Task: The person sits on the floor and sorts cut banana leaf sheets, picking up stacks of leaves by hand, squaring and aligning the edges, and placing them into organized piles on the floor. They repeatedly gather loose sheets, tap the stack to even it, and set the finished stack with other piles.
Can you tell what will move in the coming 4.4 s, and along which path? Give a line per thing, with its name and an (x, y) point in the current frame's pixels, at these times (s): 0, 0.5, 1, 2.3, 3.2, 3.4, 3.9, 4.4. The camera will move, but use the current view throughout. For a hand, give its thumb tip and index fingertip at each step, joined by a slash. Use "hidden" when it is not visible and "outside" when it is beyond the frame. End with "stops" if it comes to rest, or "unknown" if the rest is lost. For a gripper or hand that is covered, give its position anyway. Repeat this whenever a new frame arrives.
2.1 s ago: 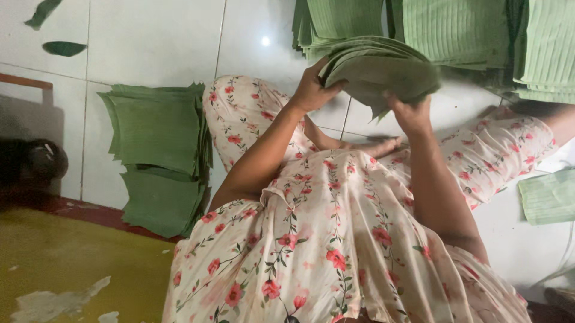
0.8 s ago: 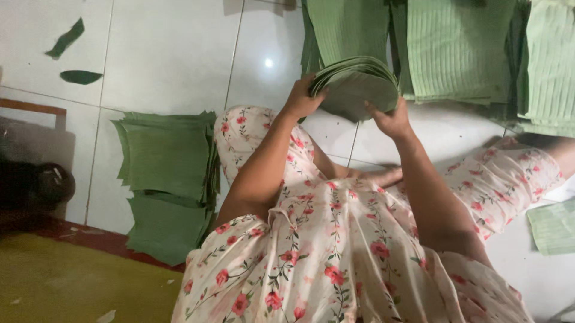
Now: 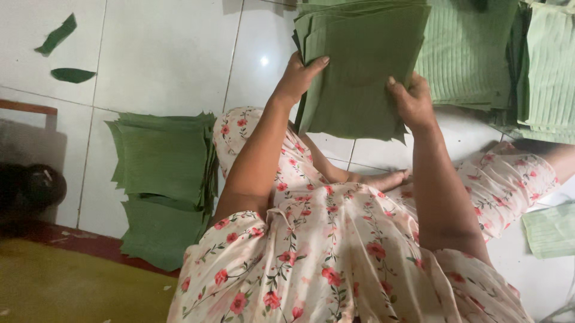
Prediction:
stack of banana leaf sheets: (361, 70) (359, 75) (357, 67) (359, 70) (255, 44) (238, 55) stops
thin bunch of banana leaf sheets: hidden hidden hidden hidden (424, 87) (416, 90) (382, 86) (365, 69)
left hand: (325, 60)/(327, 55) (327, 74)/(328, 67) (323, 75)/(325, 64) (326, 81)/(326, 68) (221, 15)/(216, 7) (209, 41)/(202, 37) (237, 19)/(229, 9) (320, 70)/(326, 61)
right hand: (390, 81)/(386, 74) (383, 84)/(389, 71) (380, 117)/(380, 100) (372, 97)/(379, 83) (471, 103)/(477, 94) (459, 103)/(463, 92) (422, 91)/(422, 80) (407, 54)/(410, 44)

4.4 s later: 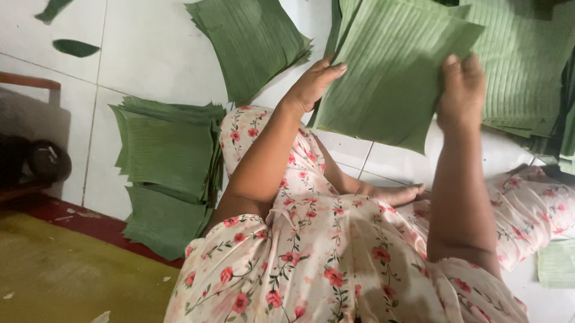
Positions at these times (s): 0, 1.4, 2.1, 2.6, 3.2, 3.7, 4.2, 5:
thin bunch of banana leaf sheets: (395, 72) (367, 59) (254, 110) (182, 143) (164, 150) stops
stack of banana leaf sheets: (382, 26) (382, 26) (382, 26) (382, 26) (382, 26) (385, 28) (368, 36) (390, 75)
left hand: (345, 66)/(352, 55) (337, 43)/(335, 42) unknown
right hand: (447, 60)/(452, 48) (397, 42)/(403, 36) (402, 81)/(400, 78) (410, 86)/(405, 80) (408, 45)/(427, 27) (393, 62)/(409, 56) (416, 89)/(418, 74) (391, 104)/(412, 81)

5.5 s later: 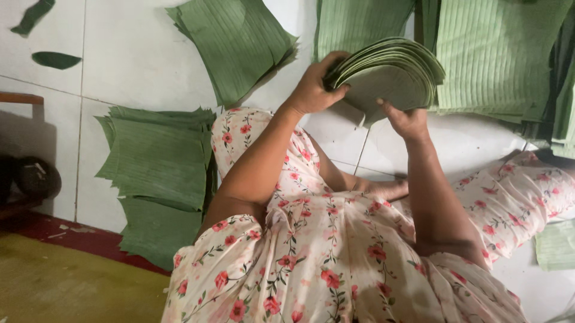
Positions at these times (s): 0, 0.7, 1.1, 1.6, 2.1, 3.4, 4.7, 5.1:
stack of banana leaf sheets: (386, 76) (362, 43) (250, 41) (244, 54) (228, 42) stops
stack of banana leaf sheets: (361, 20) (361, 20) (361, 20) (361, 20) (361, 22) (338, 51) (384, 29) (367, 35)
left hand: (346, 88)/(348, 59) (322, 21)/(319, 5) (204, 22)/(192, 9) (213, 47)/(201, 34) (268, 27)/(251, 3) (288, 20)/(322, 20) (350, 47)/(336, 11) (328, 36)/(329, 30)
right hand: (386, 100)/(395, 83) (391, 38)/(394, 16) (309, 52)/(308, 36) (351, 81)/(349, 73) (392, 57)/(396, 44) (377, 36)/(371, 24) (396, 42)/(413, 20) (408, 60)/(425, 38)

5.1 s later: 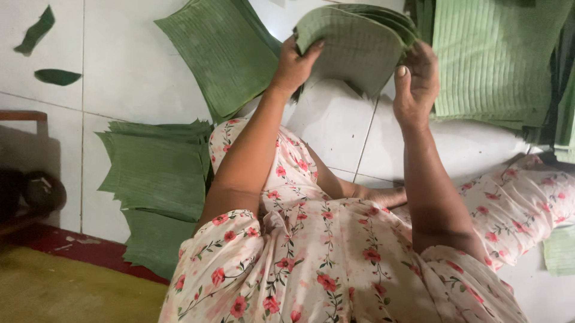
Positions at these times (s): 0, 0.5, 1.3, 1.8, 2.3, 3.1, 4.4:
stack of banana leaf sheets: (355, 47) (347, 56) (351, 59) (357, 57) (362, 55) (305, 27) (362, 52)
thin bunch of banana leaf sheets: hidden hidden hidden hidden hidden (372, 105) (314, 120)
left hand: (321, 44)/(322, 38) (317, 52)/(317, 40) (318, 55)/(318, 45) (319, 56)/(320, 47) (327, 62)/(327, 44) (277, 14)/(270, 17) (328, 49)/(328, 29)
right hand: (400, 67)/(417, 44) (390, 83)/(404, 75) (401, 84)/(396, 66) (366, 90)/(402, 57) (378, 76)/(380, 63) (417, 88)/(432, 79) (395, 40)/(404, 24)

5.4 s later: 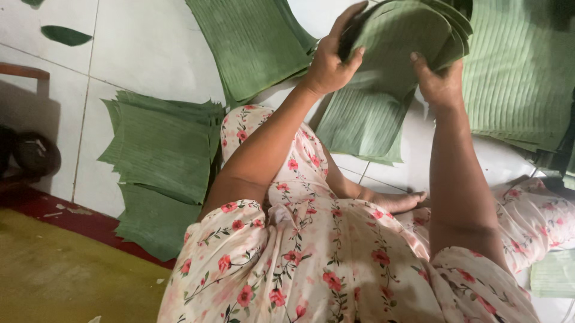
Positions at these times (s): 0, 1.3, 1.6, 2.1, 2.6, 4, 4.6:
stack of banana leaf sheets: (404, 40) (255, 49) (257, 52) (250, 51) stops
thin bunch of banana leaf sheets: (364, 124) (364, 124) (364, 124) (364, 124) (362, 104) (334, 61) (171, 143)
left hand: (361, 48)/(359, 7) (214, 18)/(210, 6) (231, 40)/(224, 27) (231, 37)/(196, 21) (332, 91)/(328, 80) (297, 36)/(295, 27) (159, 153)/(144, 154)
right hand: (418, 56)/(428, 39) (388, 83)/(385, 79) (400, 98)/(406, 85) (397, 113)/(421, 96) (385, 101)/(392, 94) (397, 88)/(395, 75) (399, 93)/(396, 83)

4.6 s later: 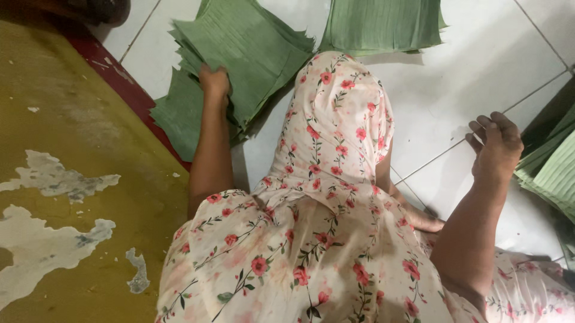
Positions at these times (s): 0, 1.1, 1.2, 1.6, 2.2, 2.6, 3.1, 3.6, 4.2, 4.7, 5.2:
stack of banana leaf sheets: (555, 161) (555, 161) (555, 161) outside outside (453, 126) (438, 116) (509, 99) (491, 100) (479, 108) (496, 116)
left hand: (221, 61)/(206, 55) (345, 52)/outside (410, 77)/(433, 33) (445, 114)/(453, 94) (488, 116)/(484, 122) (478, 58)/(504, 93) (460, 86)/(458, 83) (484, 74)/(503, 44) (477, 80)/(486, 66) (476, 86)/(496, 65) (475, 90)/(508, 61)
right hand: (491, 127)/(493, 116) (513, 131)/outside (508, 131)/outside (540, 139)/outside outside (552, 186)/(533, 159) (514, 115)/(488, 107) (529, 115)/(549, 107) (542, 121)/(564, 103) (574, 88)/outside outside

